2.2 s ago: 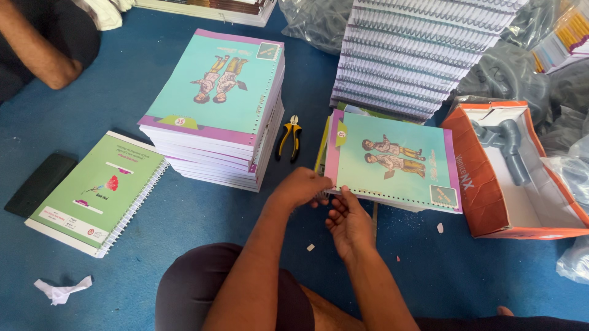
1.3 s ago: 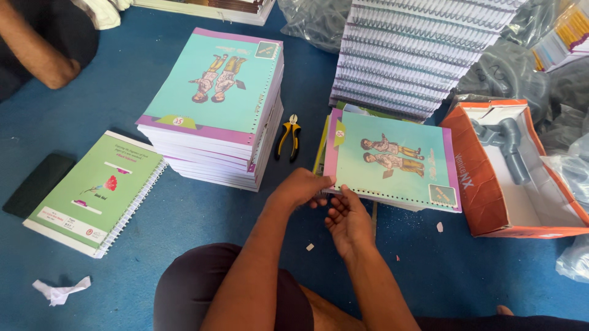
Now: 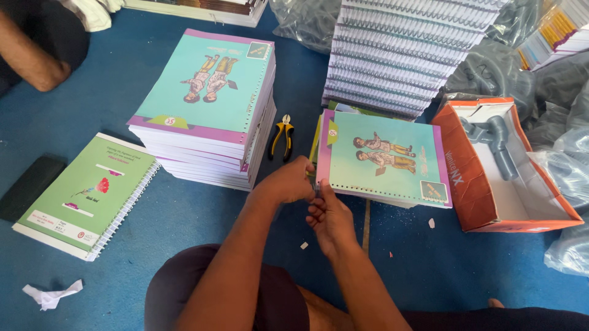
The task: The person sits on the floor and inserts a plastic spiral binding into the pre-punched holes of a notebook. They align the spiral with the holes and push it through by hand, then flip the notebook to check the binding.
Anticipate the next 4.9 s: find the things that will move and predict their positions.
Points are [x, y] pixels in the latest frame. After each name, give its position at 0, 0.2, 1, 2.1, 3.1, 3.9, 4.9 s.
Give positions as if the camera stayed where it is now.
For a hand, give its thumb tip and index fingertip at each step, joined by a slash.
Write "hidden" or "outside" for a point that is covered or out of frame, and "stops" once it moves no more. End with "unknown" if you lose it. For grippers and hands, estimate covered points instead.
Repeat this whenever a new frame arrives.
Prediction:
clear plastic spiral coil: [311, 187] [311, 187] [312, 189] [304, 193] [288, 200] [298, 196] [293, 193]
left hand: [312, 201]/[310, 170] [317, 195]/[307, 174] [313, 189]/[306, 172] [313, 177]/[306, 179] [313, 182]/[312, 176] [323, 174]/[324, 179] [319, 165]/[320, 169]
right hand: [325, 181]/[317, 196] [325, 190]/[315, 193] [331, 188]/[316, 189] [326, 181]/[312, 188] [332, 186]/[315, 190] [329, 187]/[319, 194] [412, 195]/[391, 197]

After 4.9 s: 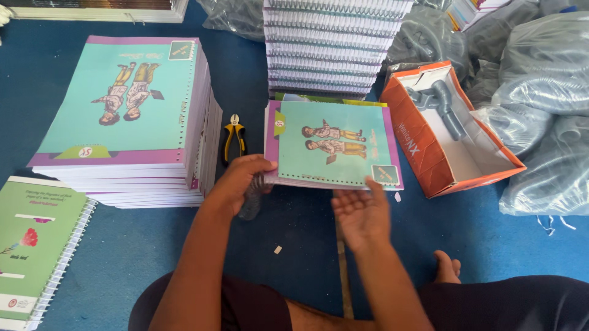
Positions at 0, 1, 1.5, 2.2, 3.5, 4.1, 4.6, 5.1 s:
teal and purple punched notebook: [332, 143] [329, 135] [325, 105] [320, 109] [340, 137] [334, 143] stops
clear plastic spiral coil: [253, 197] [241, 181] hidden hidden [266, 210] [282, 200] [257, 225] [273, 200]
left hand: [274, 162]/[277, 166] [265, 139]/[271, 149] [256, 131]/[262, 116] [260, 127]/[252, 113] [294, 155]/[292, 151] [294, 163]/[271, 156] [278, 215]/[269, 194] [272, 189]/[269, 204]
right hand: [371, 175]/[352, 180] [385, 134]/[377, 151] [371, 135]/[369, 127] [368, 122]/[374, 104] [379, 136]/[381, 131] [376, 141]/[400, 108] [374, 136]/[395, 108] [318, 189]/[321, 192]

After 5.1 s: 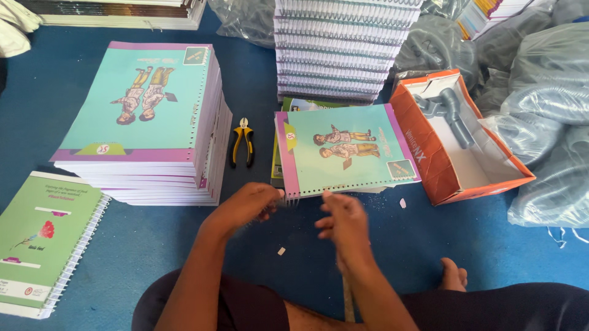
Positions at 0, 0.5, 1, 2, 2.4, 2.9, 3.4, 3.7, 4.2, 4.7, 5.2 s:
clear plastic spiral coil: [282, 202] [270, 213] [260, 224] [255, 231] [262, 221] [260, 222] [258, 220] [260, 220] [259, 219] [254, 221] [252, 225]
left hand: [281, 191]/[278, 206] [284, 187]/[287, 197] [292, 198]/[291, 189] [291, 209]/[284, 185] [284, 197]/[281, 189] [285, 211]/[285, 186] [280, 196]/[280, 187] [286, 205]/[282, 185] [288, 204]/[280, 190] stops
right hand: [327, 193]/[329, 197] [302, 195]/[298, 200] [306, 187]/[293, 207] [299, 195]/[299, 199] [310, 198]/[299, 202] [310, 194]/[299, 201] [307, 189]/[293, 197] [304, 186]/[293, 203] [299, 189]/[300, 191] [296, 194]/[297, 196] [298, 195]/[294, 202]

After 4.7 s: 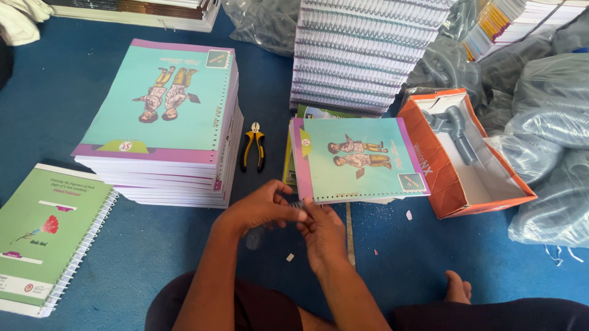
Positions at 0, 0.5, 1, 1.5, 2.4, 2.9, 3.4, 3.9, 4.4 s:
right hand: [310, 199]/[309, 202] [312, 201]/[306, 208] [322, 206]/[319, 210] [323, 193]/[314, 200] [315, 201]/[314, 197] [316, 199]/[309, 203] [324, 203]/[318, 206] [325, 199]/[324, 203] [329, 191]/[314, 211]

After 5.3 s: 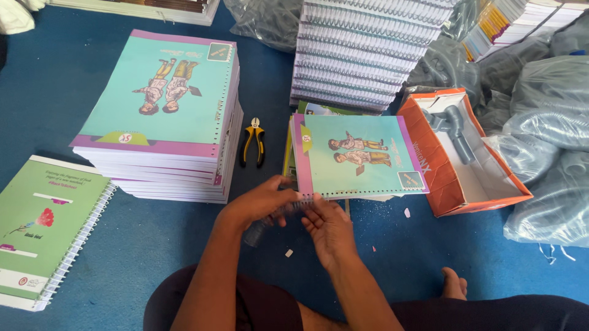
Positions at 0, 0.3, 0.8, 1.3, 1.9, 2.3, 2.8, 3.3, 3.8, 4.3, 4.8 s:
clear plastic spiral coil: [274, 215] [276, 215] [277, 217] [280, 214] [284, 215] [282, 219] [281, 217] [281, 221] [284, 220] stops
left hand: [300, 201]/[289, 184] [298, 202]/[289, 183] [301, 202]/[291, 183] [299, 202]/[289, 183] [305, 206]/[294, 179] [308, 208]/[298, 182] [307, 203]/[294, 178] [308, 206]/[294, 175] [310, 207]/[292, 175] [307, 210]/[291, 177] [306, 217]/[291, 172]
right hand: [318, 195]/[316, 197] [323, 194]/[314, 196] [328, 190]/[314, 205] [334, 199]/[328, 199] [336, 184]/[322, 200] [324, 194]/[321, 197] [319, 193]/[315, 197] [317, 191]/[314, 198] [324, 194]/[319, 200] [341, 199]/[339, 201] [340, 187]/[328, 196]

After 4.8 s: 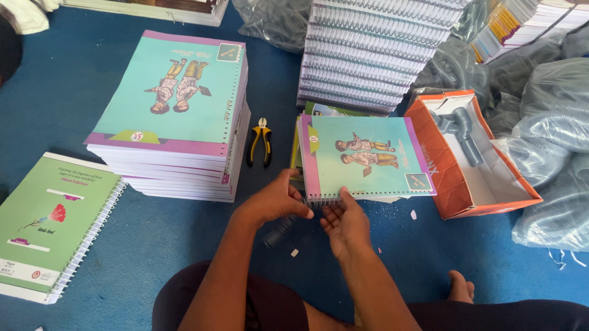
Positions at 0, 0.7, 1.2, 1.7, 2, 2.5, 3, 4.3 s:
clear plastic spiral coil: [293, 218] [289, 214] [287, 214] [293, 211] [295, 211] stops
left hand: [311, 216]/[296, 172] [313, 202]/[299, 180] [311, 200]/[296, 177] [315, 204]/[296, 173] [315, 197]/[299, 177] [314, 214]/[301, 174] [312, 197]/[303, 183] [319, 213]/[298, 173]
right hand: [345, 187]/[333, 196] [335, 190]/[327, 195] [332, 190]/[323, 198] [334, 190]/[325, 198] [347, 199]/[341, 200] [350, 189]/[341, 197] [341, 192]/[335, 187] [330, 189]/[323, 196]

